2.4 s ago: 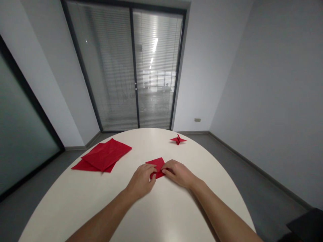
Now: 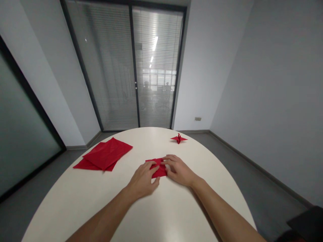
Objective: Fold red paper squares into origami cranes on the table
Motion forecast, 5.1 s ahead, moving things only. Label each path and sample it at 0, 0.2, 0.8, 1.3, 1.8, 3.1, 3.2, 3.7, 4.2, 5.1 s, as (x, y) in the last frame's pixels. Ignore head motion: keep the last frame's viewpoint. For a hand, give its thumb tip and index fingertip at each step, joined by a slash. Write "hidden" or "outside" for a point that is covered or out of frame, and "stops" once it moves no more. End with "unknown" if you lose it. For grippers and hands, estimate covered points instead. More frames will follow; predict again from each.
left hand: (158, 177)/(161, 169) (158, 178)/(162, 166) (156, 173)/(158, 171) (152, 170)/(157, 165) (152, 170)/(158, 168) (154, 170)/(157, 164) (155, 171)/(157, 164) (155, 172)/(158, 164) (158, 174)/(164, 170) (160, 181)/(168, 180)
right hand: (167, 171)/(160, 164) (164, 176)/(158, 169) (165, 170)/(163, 172) (166, 170)/(161, 168) (166, 169)/(160, 168) (163, 174)/(159, 176) (164, 174)/(161, 178) (165, 176)/(167, 181) (167, 172)/(161, 168) (166, 168)/(161, 158)

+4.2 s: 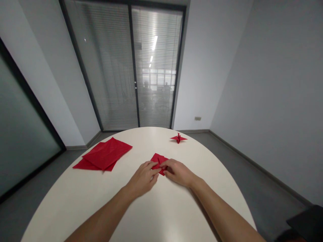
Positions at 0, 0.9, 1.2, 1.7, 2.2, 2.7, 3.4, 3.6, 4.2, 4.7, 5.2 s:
partly folded red origami paper: (159, 163) (162, 167) (162, 169) (161, 171) stops
left hand: (157, 174)/(163, 170) (160, 181)/(167, 179) (158, 175)/(165, 171) (158, 172)/(160, 163) (153, 172)/(158, 167) (153, 172)/(157, 167) (151, 166)/(153, 166) (151, 165)/(152, 164) (151, 164)/(153, 162) (149, 164)/(152, 162) (150, 164)/(155, 157)
right hand: (166, 172)/(160, 168) (166, 168)/(161, 158) (165, 168)/(161, 158) (169, 170)/(160, 164) (170, 170)/(165, 170) (168, 166)/(165, 166) (167, 167)/(164, 164) (166, 164)/(165, 163) (165, 162)/(165, 161) (165, 162)/(166, 161) (163, 166)/(164, 161)

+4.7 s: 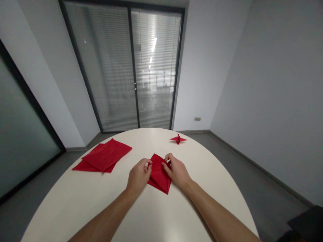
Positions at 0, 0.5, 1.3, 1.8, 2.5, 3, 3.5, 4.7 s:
left hand: (149, 166)/(152, 163) (150, 166)/(154, 159) (149, 164)/(153, 156) (148, 162)/(151, 156) (150, 166)/(153, 168) (152, 167)/(154, 166) (151, 168)/(154, 165) (154, 173)/(160, 169)
right hand: (165, 164)/(165, 162) (162, 168)/(164, 163) (161, 173)/(158, 159) (156, 179)/(156, 169) (166, 181)/(166, 181) (173, 174)/(165, 169) (174, 176)/(166, 174) (162, 174)/(157, 165)

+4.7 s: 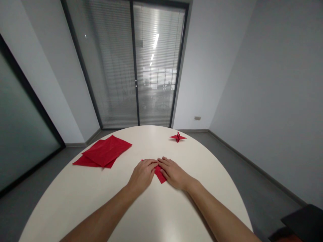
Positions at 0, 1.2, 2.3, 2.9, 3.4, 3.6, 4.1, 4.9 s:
partly folded red origami paper: (159, 171) (156, 164) (157, 162) (157, 163) (157, 162) (157, 162) (156, 162) (159, 162)
left hand: (154, 168)/(159, 165) (149, 167)/(147, 158) (152, 170)/(158, 163) (153, 171)/(158, 164) (153, 171)/(158, 165) (153, 171)/(158, 165) (151, 166)/(155, 165) (146, 156)/(147, 154)
right hand: (162, 170)/(156, 162) (158, 176)/(158, 161) (159, 176)/(160, 171) (161, 172)/(161, 169) (159, 175)/(160, 169) (160, 171)/(160, 169) (160, 166)/(161, 166) (163, 155)/(162, 160)

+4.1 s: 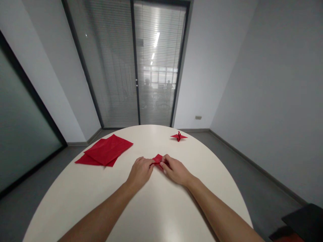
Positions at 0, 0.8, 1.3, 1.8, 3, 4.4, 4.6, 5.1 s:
left hand: (152, 165)/(156, 164) (147, 155)/(148, 153) (156, 169)/(159, 162) (152, 171)/(159, 163) (154, 167)/(156, 167) (155, 170)/(158, 164) (154, 172)/(159, 163) (156, 175)/(161, 164)
right hand: (161, 164)/(162, 164) (164, 154)/(163, 159) (166, 160)/(165, 155) (163, 174)/(158, 166) (163, 167)/(162, 166) (172, 171)/(161, 164) (172, 171)/(161, 166) (173, 169)/(162, 168)

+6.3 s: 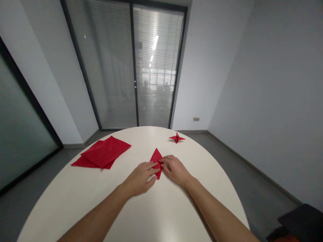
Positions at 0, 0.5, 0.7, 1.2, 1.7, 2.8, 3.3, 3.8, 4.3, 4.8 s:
left hand: (155, 178)/(162, 171) (154, 176)/(160, 169) (154, 176)/(161, 169) (151, 176)/(160, 169) (150, 176)/(159, 171) (150, 172)/(158, 165) (151, 172)/(156, 164) (148, 168)/(152, 162) (150, 168)/(153, 158) (150, 168)/(151, 157)
right hand: (163, 165)/(158, 163) (158, 178)/(157, 160) (158, 180)/(157, 161) (155, 178)/(156, 162) (156, 171)/(153, 164) (158, 171)/(154, 159) (158, 166)/(154, 158) (154, 165)/(153, 160) (157, 161)/(152, 158) (157, 163)/(153, 162)

